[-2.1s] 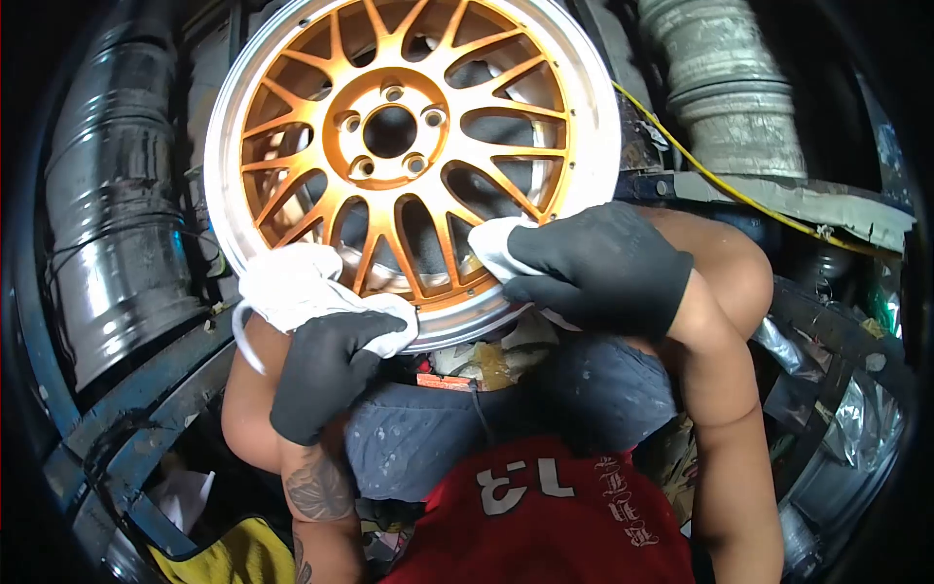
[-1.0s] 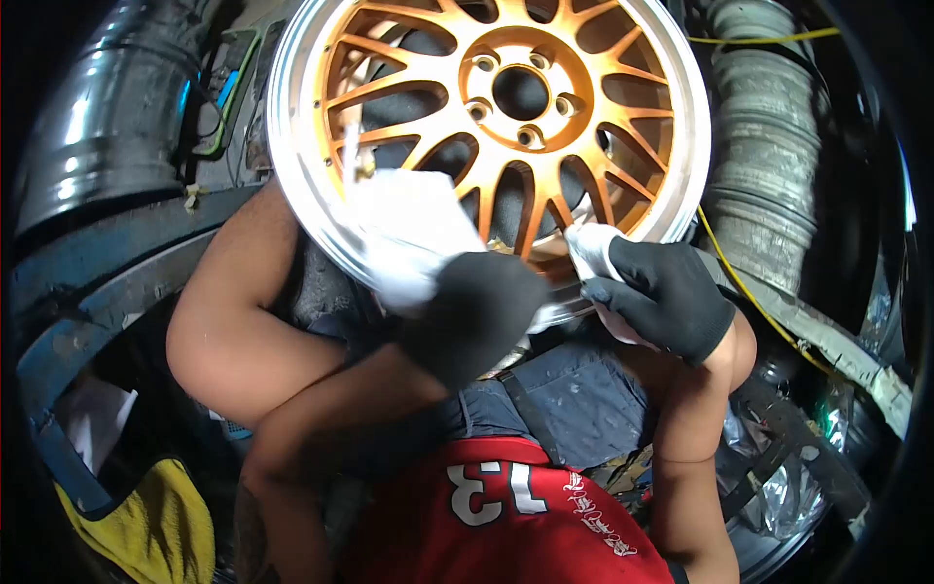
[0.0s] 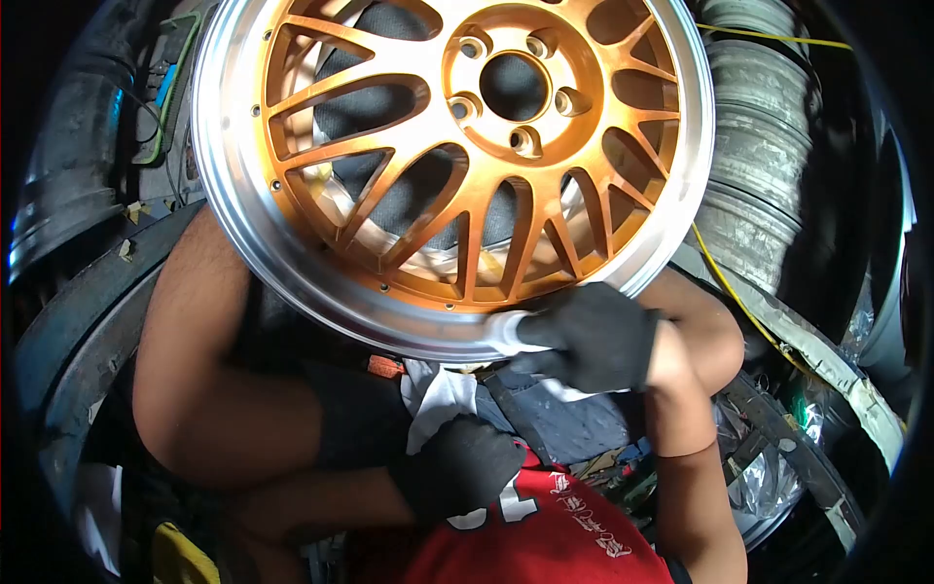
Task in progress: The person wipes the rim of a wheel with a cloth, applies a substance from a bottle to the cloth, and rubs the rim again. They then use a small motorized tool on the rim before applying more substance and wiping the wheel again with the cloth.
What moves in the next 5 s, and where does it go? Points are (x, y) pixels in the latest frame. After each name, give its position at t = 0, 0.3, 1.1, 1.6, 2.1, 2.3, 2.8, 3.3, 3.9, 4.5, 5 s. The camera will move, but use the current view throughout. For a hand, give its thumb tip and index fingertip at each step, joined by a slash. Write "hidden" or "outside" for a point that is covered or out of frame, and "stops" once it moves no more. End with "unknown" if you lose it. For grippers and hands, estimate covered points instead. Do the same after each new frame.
large white cloth: (441, 400) (441, 395) (396, 403) (410, 404) (421, 406) (409, 426) (401, 366) (409, 358) (373, 331) (513, 409) (451, 413)
small white polishing cloth: (511, 334) (493, 336) (486, 340) (482, 342) (494, 341) (544, 335) (706, 295) (679, 330) (672, 297) (564, 327) (506, 338)
left hand: (503, 472)/(500, 463) (510, 461)/(504, 455) (352, 380)/(346, 362) (388, 377)/(385, 352) (392, 374)/(388, 341) (395, 376)/(394, 337) (535, 382)/(559, 347) (536, 343)/(532, 331) (458, 373)/(491, 358) (517, 482)/(532, 468) (491, 505)/(499, 474)
right hand: (539, 361)/(530, 342) (531, 358)/(519, 343) (532, 370)/(525, 351) (513, 376)/(510, 359) (519, 373)/(517, 359) (557, 357)/(544, 338) (725, 270)/(698, 246) (679, 350)/(675, 339) (669, 318)/(673, 314) (576, 352)/(581, 334) (540, 352)/(527, 340)

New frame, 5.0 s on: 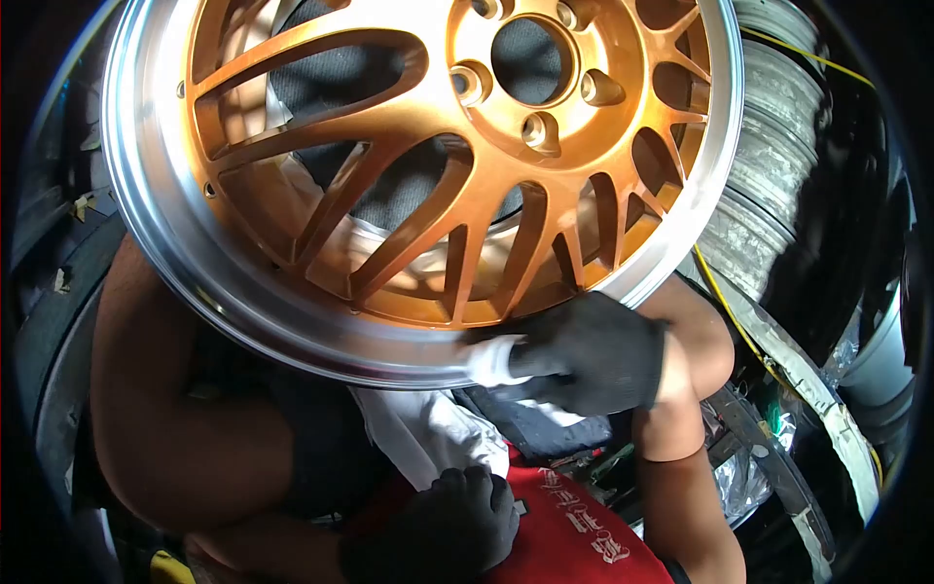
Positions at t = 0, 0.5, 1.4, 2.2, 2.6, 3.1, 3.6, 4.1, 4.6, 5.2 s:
gold alloy wheel with silver lip: (531, 61) (531, 61) (547, 67) (576, 86) (558, 72) (558, 74) (595, 114) (595, 114) (595, 114) (585, 100)
large white cloth: (435, 435) (383, 419) (434, 415) (406, 427) (232, 348) (376, 396) (463, 553) (438, 492) (394, 487) (206, 443)
small white polishing cloth: (499, 362) (517, 351) (533, 394) (721, 284) (640, 331) (737, 146) (672, 410) (615, 396) (650, 391) (520, 365)
left hand: (483, 531)/(489, 498) (447, 480)/(438, 473) (403, 391)/(415, 369) (420, 406)/(443, 384) (292, 162)/(320, 111) (458, 304)/(446, 260) (616, 483)/(721, 367) (606, 403)/(548, 346) (467, 433)/(485, 402) (198, 335)/(195, 244)
right hand: (537, 379)/(523, 365) (550, 380)/(548, 365) (491, 390)/(498, 363) (731, 293)/(720, 268) (659, 330)/(634, 298) (766, 143)/(754, 125) (725, 412)/(666, 371) (703, 373)/(653, 312) (638, 432)/(602, 381) (544, 405)/(513, 375)

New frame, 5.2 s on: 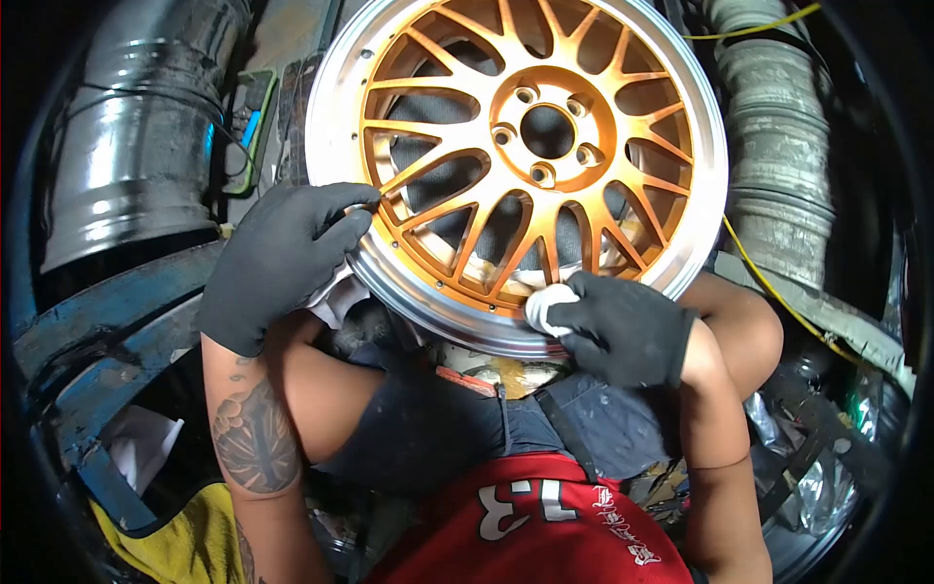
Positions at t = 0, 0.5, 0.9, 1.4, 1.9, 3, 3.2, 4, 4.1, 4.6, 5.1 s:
large white cloth: (336, 293) (347, 307) (355, 316) (296, 258) (416, 483) (479, 540) (365, 440) (301, 466) (289, 471) (516, 328) (470, 332)
small white polishing cloth: (550, 310) (530, 330) (517, 341) (528, 382) (546, 338) (557, 332) (549, 344) (621, 380) (635, 395) (636, 264) (594, 302)
dark bottle with red cap: hidden hidden hidden hidden hidden (237, 414) (237, 414) (285, 451) (248, 510) (309, 87) (404, 147)
left hand: (362, 220)/(364, 198) (384, 238)/(386, 217) (400, 246)/(393, 244) (403, 260)/(405, 249) (524, 499)/(515, 470) (415, 431)/(411, 418) (342, 385)/(338, 378) (355, 461)/(339, 444) (327, 476)/(298, 447) (368, 208)/(474, 97) (364, 180)/(490, 146)
right hand: (572, 343)/(547, 321) (544, 365)/(555, 341) (525, 364)/(538, 350) (535, 359)/(554, 339) (544, 359)/(558, 342) (551, 346)/(564, 322) (546, 355)/(556, 341) (625, 401)/(617, 368) (646, 411)/(636, 387) (637, 284)/(591, 242) (563, 325)/(597, 314)

